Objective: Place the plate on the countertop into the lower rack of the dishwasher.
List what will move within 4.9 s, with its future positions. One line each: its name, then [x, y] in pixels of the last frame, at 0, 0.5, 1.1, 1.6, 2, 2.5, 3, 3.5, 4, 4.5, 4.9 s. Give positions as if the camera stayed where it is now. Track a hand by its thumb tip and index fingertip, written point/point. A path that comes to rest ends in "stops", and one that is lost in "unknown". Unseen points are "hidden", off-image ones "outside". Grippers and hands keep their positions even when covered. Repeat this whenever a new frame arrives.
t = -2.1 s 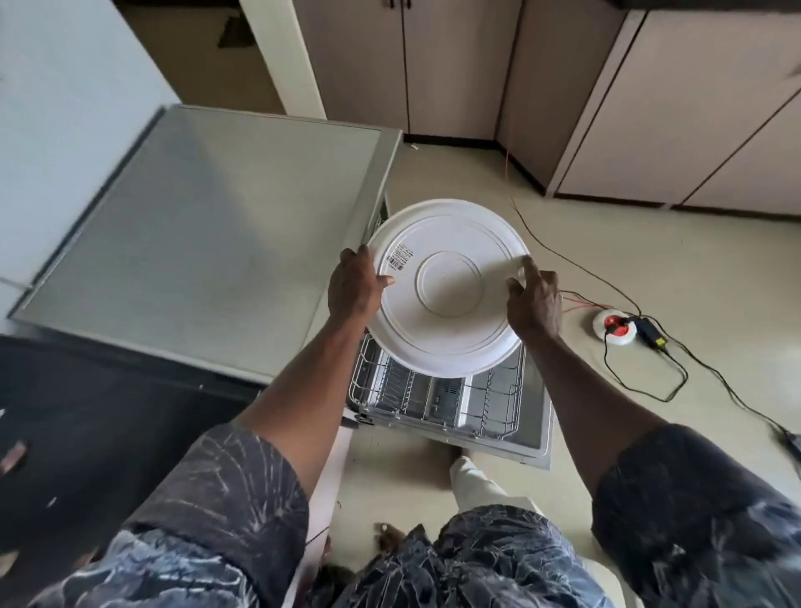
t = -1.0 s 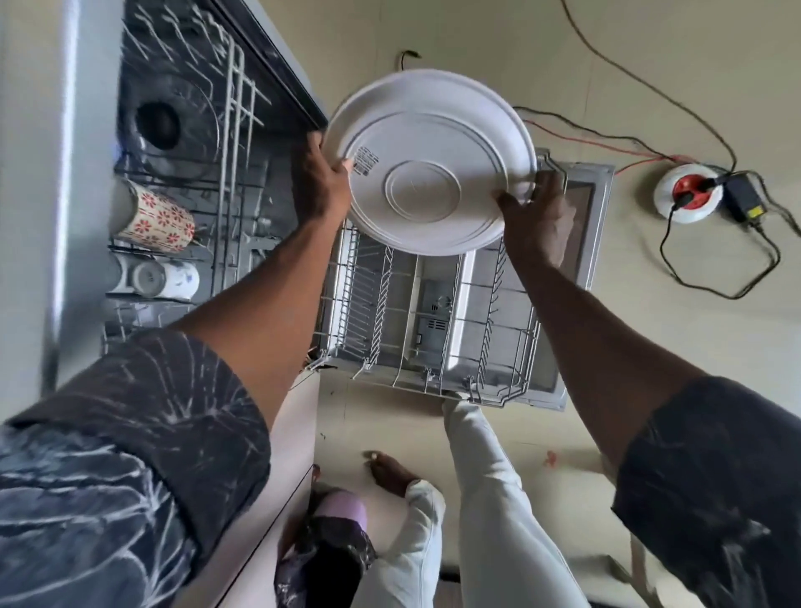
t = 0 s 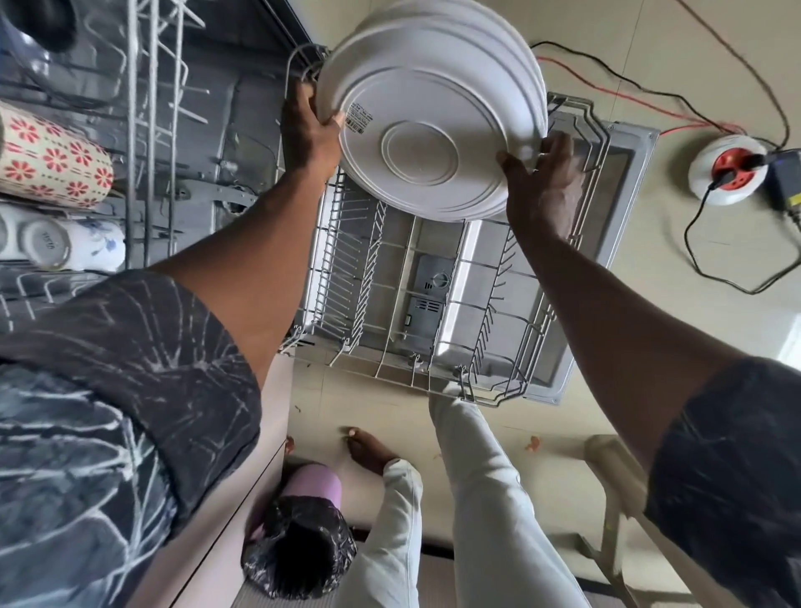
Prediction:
white plate with barcode label: [428, 129] [426, 145] [431, 153] stops
left hand: [341, 113]/[318, 95] [346, 125]/[323, 109] [386, 159]/[350, 122] [366, 258]/[305, 176] outside outside outside outside outside outside outside
right hand: [507, 153]/[541, 150] [499, 168]/[525, 173] [506, 173]/[524, 184] [419, 271]/[451, 214] outside/[189, 464] outside outside outside outside outside outside

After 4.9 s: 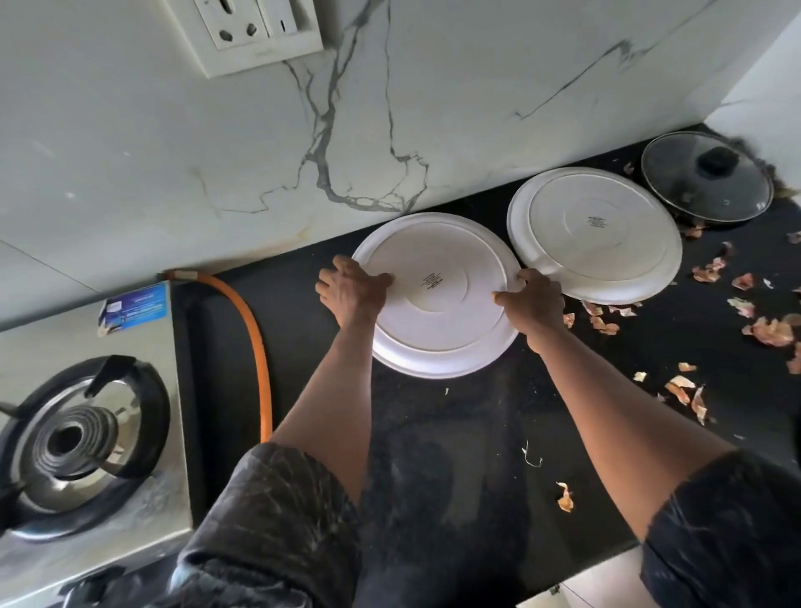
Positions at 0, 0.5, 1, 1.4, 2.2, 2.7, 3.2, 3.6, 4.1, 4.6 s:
white plate with printed logo: [436, 292] [483, 299] [677, 388] outside outside hidden outside outside outside outside
left hand: [390, 276]/[349, 269] [435, 267]/[389, 260] [636, 328]/[576, 302] outside outside unknown
right hand: [494, 293]/[519, 277] [552, 298]/[582, 292] [792, 430]/outside outside unknown

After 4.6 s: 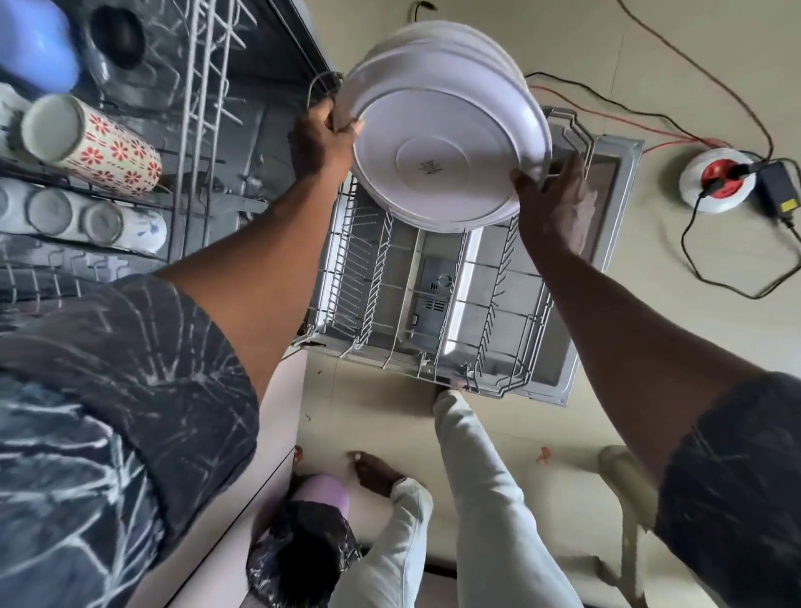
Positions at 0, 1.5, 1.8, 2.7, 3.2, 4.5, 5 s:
white plate with printed logo: [439, 143] [437, 168] [437, 168] [427, 192] stops
left hand: [361, 122]/[349, 113] [400, 156]/[352, 129] [408, 182]/[373, 152] [291, 418]/[210, 295] outside outside outside
right hand: [520, 171]/[557, 160] [504, 179]/[519, 191] [516, 188]/[527, 198] [315, 403]/[339, 323] outside outside outside

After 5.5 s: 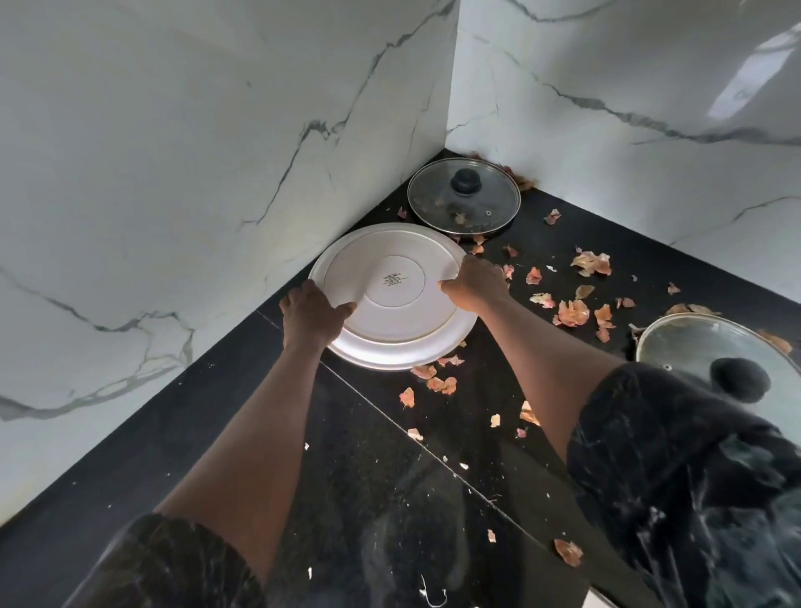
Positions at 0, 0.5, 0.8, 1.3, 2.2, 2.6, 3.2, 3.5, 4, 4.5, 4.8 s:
white plate with printed logo: [394, 292] [391, 299] [417, 310] [631, 381] outside hidden hidden outside outside outside outside
left hand: [353, 304]/[310, 287] [343, 292]/[312, 294] [359, 278]/[326, 299] [578, 309]/[514, 304] outside unknown
right hand: [440, 282]/[465, 269] [452, 273]/[477, 254] [487, 288]/[515, 265] [763, 409]/[782, 403] outside unknown

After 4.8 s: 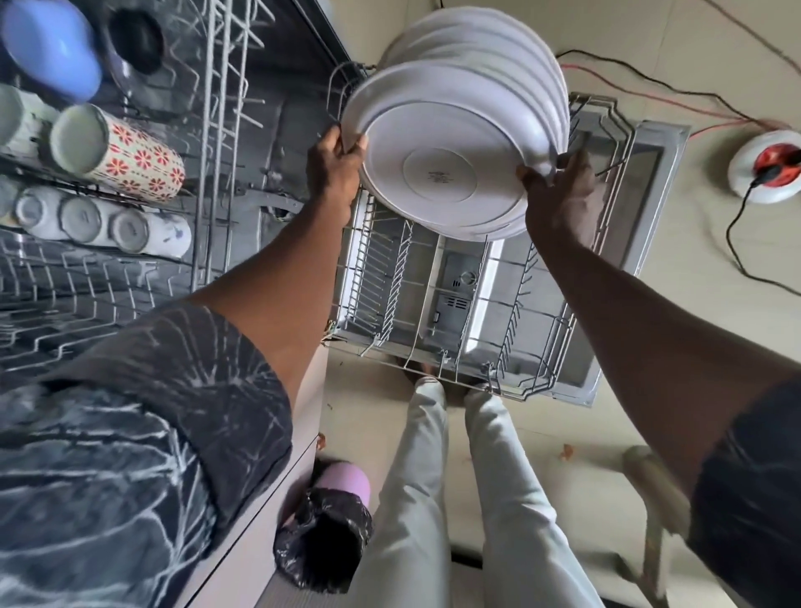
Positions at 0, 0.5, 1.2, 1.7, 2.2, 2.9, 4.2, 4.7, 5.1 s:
white plate with printed logo: [446, 153] [443, 145] [442, 165] [444, 161] [443, 158] [465, 182] [465, 182] [453, 185] [453, 185]
left hand: [364, 141]/[355, 131] [365, 126]/[355, 120] [382, 136]/[360, 137] [383, 129]/[363, 137] [374, 116]/[352, 130] [420, 155]/[375, 135] [422, 172]/[381, 141] [450, 233]/[397, 175] [391, 327]/[296, 226]
right hand: [521, 163]/[552, 165] [521, 154]/[549, 162] [511, 175]/[535, 186] [512, 165]/[536, 190] [511, 163]/[534, 183] [542, 201]/[565, 211] [546, 214]/[559, 208] [492, 233]/[524, 179] [422, 280]/[463, 194]

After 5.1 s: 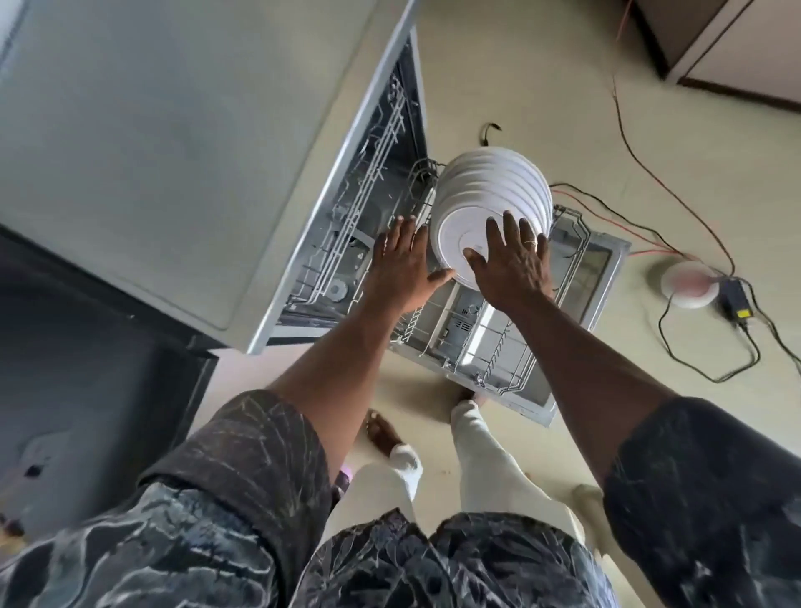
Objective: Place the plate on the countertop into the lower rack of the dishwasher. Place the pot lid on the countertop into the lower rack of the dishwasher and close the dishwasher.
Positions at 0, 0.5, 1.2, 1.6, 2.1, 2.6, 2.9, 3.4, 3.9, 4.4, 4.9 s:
glass pot lid with black knob: hidden outside outside outside outside outside outside outside [55, 406] [292, 310] [479, 281]
left hand: [454, 267]/[418, 220] [338, 324]/[295, 258] [2, 511]/outside outside outside outside outside outside outside [201, 361]/[180, 335] [435, 287]/[383, 233]
right hand: [470, 251]/[493, 223] [358, 299]/[386, 252] [36, 461]/[49, 401] outside outside outside outside outside outside/[29, 413] [292, 350]/[339, 312] [506, 313]/[550, 296]

